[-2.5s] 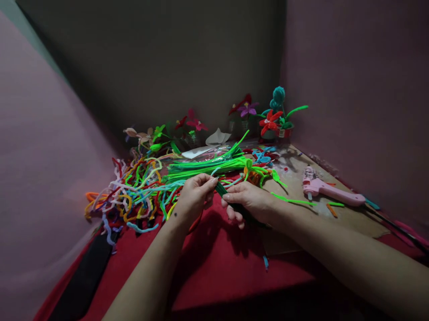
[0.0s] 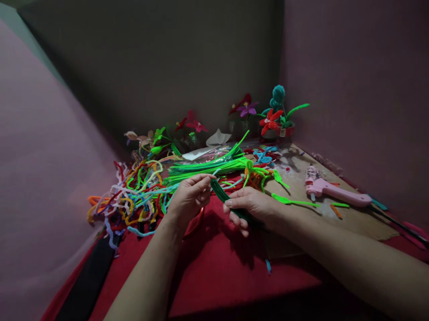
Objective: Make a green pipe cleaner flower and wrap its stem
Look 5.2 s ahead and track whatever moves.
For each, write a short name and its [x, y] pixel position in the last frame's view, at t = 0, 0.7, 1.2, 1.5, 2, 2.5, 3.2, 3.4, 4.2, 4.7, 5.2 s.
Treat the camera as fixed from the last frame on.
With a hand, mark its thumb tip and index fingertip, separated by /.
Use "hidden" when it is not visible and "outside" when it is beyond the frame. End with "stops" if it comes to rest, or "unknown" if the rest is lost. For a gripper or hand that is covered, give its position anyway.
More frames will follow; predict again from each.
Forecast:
dark green pipe cleaner bundle: [230, 202] [231, 207] [231, 206] [230, 211] [231, 211] [231, 206] [224, 201] [226, 200] [224, 191] [221, 190] [221, 190]
left hand: [212, 179]/[215, 179] [218, 185]/[215, 187] [213, 187]/[215, 183] [212, 192]/[216, 188] [215, 188]/[215, 188] [218, 183]/[220, 183] [210, 177]/[208, 185] [215, 180]/[211, 187] [229, 190]/[224, 200] [227, 187]/[218, 203] [226, 186]/[215, 201]
right hand: [225, 206]/[226, 212] [228, 211]/[227, 217] [227, 211]/[228, 218] [230, 216]/[232, 223] [230, 215]/[230, 222] [226, 207]/[226, 215] [225, 209]/[226, 216] [226, 207]/[226, 213] stops

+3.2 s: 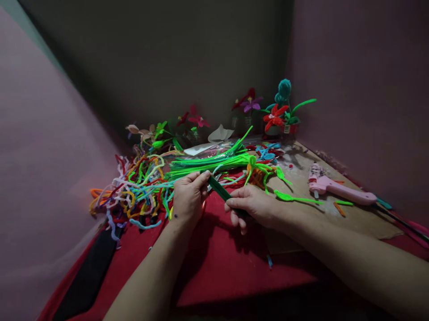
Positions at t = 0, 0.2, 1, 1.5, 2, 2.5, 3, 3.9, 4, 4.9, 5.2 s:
dark green pipe cleaner bundle: [226, 196] [228, 195] [226, 187] [223, 185] [223, 185] [223, 188] [222, 189] [223, 185] [223, 184] [225, 192] [223, 192]
left hand: [212, 172]/[210, 180] [217, 175]/[213, 182] [232, 185]/[226, 195] [229, 182]/[220, 198] [228, 181]/[217, 196] [216, 174]/[212, 181] [217, 175]/[207, 185] [232, 186]/[226, 195] [230, 184]/[223, 193] [214, 175]/[208, 187] [212, 174]/[205, 180]

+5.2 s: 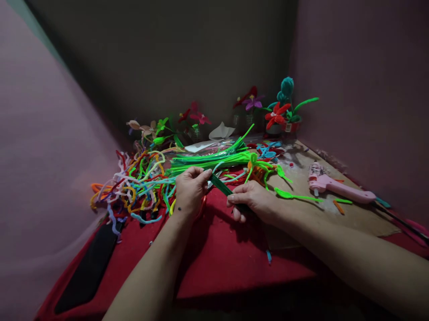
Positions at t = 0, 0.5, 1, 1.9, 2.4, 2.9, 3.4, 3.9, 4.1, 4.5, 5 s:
dark green pipe cleaner bundle: [224, 188] [227, 187] [228, 189] [243, 208] [233, 206] [239, 206] [230, 195] [215, 186] [219, 182] [219, 182] [235, 184]
left hand: [213, 170]/[206, 176] [226, 179]/[216, 189] [223, 173]/[213, 184] [234, 195]/[243, 194] [229, 206]/[234, 213] [233, 205]/[232, 215] [227, 194]/[225, 205] [206, 170]/[205, 166] [207, 170]/[203, 181] [206, 172]/[201, 179] [230, 191]/[235, 188]
right hand: [229, 201]/[230, 207] [228, 198]/[229, 204] [228, 198]/[229, 205] [226, 203]/[231, 207] [230, 215]/[216, 197] [232, 193]/[227, 208] [233, 199]/[234, 204] [233, 192]/[238, 198] [235, 187]/[239, 193] [234, 187]/[238, 192] [236, 188]/[238, 198]

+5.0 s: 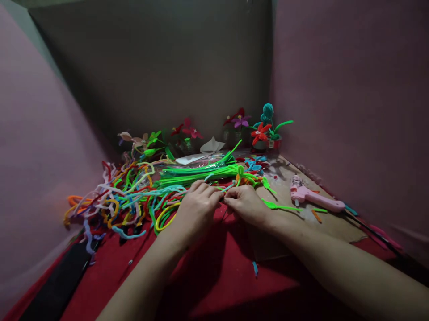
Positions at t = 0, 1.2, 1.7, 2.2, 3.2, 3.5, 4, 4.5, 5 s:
dark green pipe cleaner bundle: [223, 195] [217, 190] [217, 193] [216, 196] [216, 190] [220, 196] [230, 207] [226, 204] [227, 210]
left hand: [219, 203]/[223, 199] [214, 197]/[211, 210] [215, 200]/[213, 212] [215, 200]/[214, 212] [211, 194]/[214, 203] [214, 203]/[216, 210] [221, 207]/[225, 213] [220, 205]/[220, 213] [222, 210]/[220, 222]
right hand: [225, 200]/[227, 210] [223, 193]/[224, 193] [225, 195]/[221, 198] [223, 202]/[220, 205] [216, 198]/[218, 201] [221, 204]/[223, 211] [231, 211]/[236, 211] [240, 197]/[235, 194] [230, 213]/[228, 216]

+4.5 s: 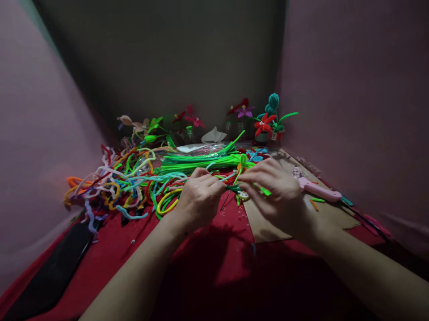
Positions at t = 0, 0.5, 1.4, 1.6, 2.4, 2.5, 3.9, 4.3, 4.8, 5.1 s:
dark green pipe cleaner bundle: [228, 188] [229, 195] [226, 195] [217, 167] [209, 165] [210, 172] [211, 172] [215, 169] [217, 169] [219, 169]
left hand: [223, 189]/[222, 197] [224, 194]/[222, 206] [222, 191]/[227, 189] [203, 166]/[199, 160] [221, 173]/[216, 178] [215, 168]/[213, 174] [222, 180]/[218, 188] [225, 181]/[220, 189] stops
right hand: [244, 180]/[239, 178] [232, 197]/[230, 200] [231, 202]/[236, 207] [228, 185]/[232, 190] [220, 189]/[222, 196] [219, 191]/[222, 199] [222, 191]/[225, 200] [222, 191]/[220, 196] [225, 190]/[224, 195] [224, 188]/[224, 194]

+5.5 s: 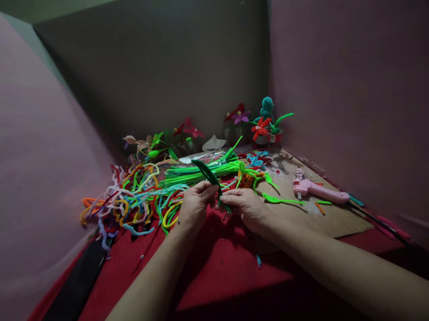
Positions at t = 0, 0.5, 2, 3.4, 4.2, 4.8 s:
dark green pipe cleaner bundle: [212, 177] [210, 178] [229, 195] [233, 205] stops
left hand: [220, 187]/[216, 193] [227, 192]/[221, 201] [227, 205]/[225, 203] [224, 200]/[228, 205] [222, 199]/[226, 203] [215, 194]/[220, 196]
right hand: [222, 199]/[219, 204] [221, 200]/[224, 208] [214, 255]/[210, 258] [215, 256]/[212, 265] [214, 262]/[219, 268] [240, 154]/[237, 157]

